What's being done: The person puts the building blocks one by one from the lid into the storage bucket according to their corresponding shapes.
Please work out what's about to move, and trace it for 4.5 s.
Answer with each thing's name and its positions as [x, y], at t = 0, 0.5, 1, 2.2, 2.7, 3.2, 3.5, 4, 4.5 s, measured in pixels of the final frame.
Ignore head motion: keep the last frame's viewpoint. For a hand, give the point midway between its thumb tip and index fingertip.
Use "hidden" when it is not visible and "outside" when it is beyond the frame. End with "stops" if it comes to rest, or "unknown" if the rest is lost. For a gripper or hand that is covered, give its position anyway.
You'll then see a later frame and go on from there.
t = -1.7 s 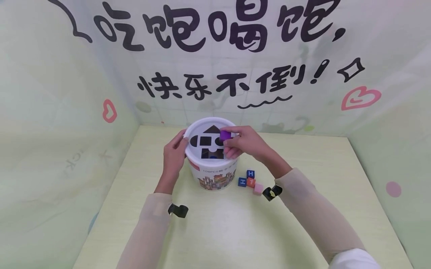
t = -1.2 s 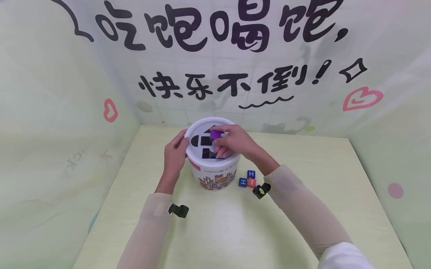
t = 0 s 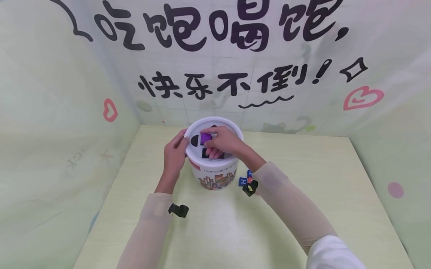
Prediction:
right hand: [196, 139] [196, 140] [202, 136] [236, 137] [244, 149] [247, 166] [247, 171] stops

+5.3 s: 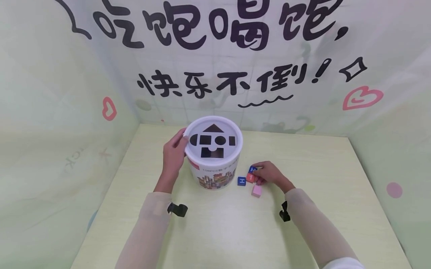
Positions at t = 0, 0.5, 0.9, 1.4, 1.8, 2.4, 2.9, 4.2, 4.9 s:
blue letter H block: [253, 170] [254, 169] [256, 167] [260, 162] [261, 151] [253, 139] [239, 136] [206, 137] hidden
right hand: [246, 170] [246, 169] [248, 168] [252, 163] [252, 152] [243, 140] [229, 137] [197, 138] [198, 138]

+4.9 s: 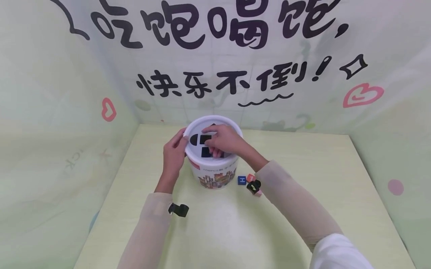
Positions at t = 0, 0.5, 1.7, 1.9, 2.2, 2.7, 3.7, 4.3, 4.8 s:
blue letter H block: [242, 180] [242, 180] [242, 180] [242, 180] [242, 180] [242, 180] [241, 178] [241, 178] [243, 168]
right hand: [198, 138] [210, 135] [240, 145] [238, 155] [234, 166] [233, 173] [231, 180] [232, 180] [234, 168]

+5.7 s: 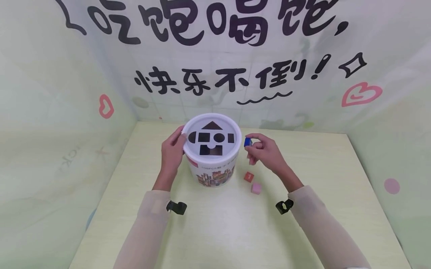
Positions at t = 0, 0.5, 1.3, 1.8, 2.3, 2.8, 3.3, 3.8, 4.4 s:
blue letter H block: [248, 142] [244, 134] [233, 132] [230, 133] [228, 136] [227, 135] [229, 136] stops
right hand: [238, 143] [235, 135] [226, 133] [222, 133] [222, 133] [217, 137] [219, 137] [220, 136] [224, 134]

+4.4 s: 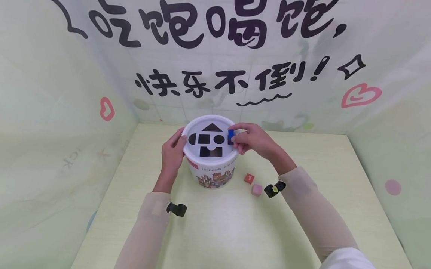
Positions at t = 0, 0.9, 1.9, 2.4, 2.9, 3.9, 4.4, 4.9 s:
blue letter H block: [231, 135] [231, 135] [212, 154] stops
right hand: [224, 135] [224, 134] [227, 134] [240, 139] [243, 152] [243, 170] [241, 175] [244, 183]

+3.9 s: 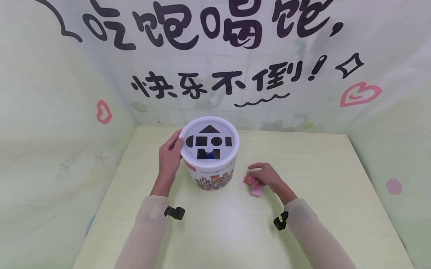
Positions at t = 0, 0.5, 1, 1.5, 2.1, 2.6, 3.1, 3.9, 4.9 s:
red-orange block: [249, 180] [247, 179] [247, 177] [249, 169] [248, 151] [248, 138] [243, 133] [231, 133] hidden
right hand: [242, 171] [239, 177] [242, 184] [240, 171] [240, 151] [242, 138] [238, 132] [225, 133] [224, 136]

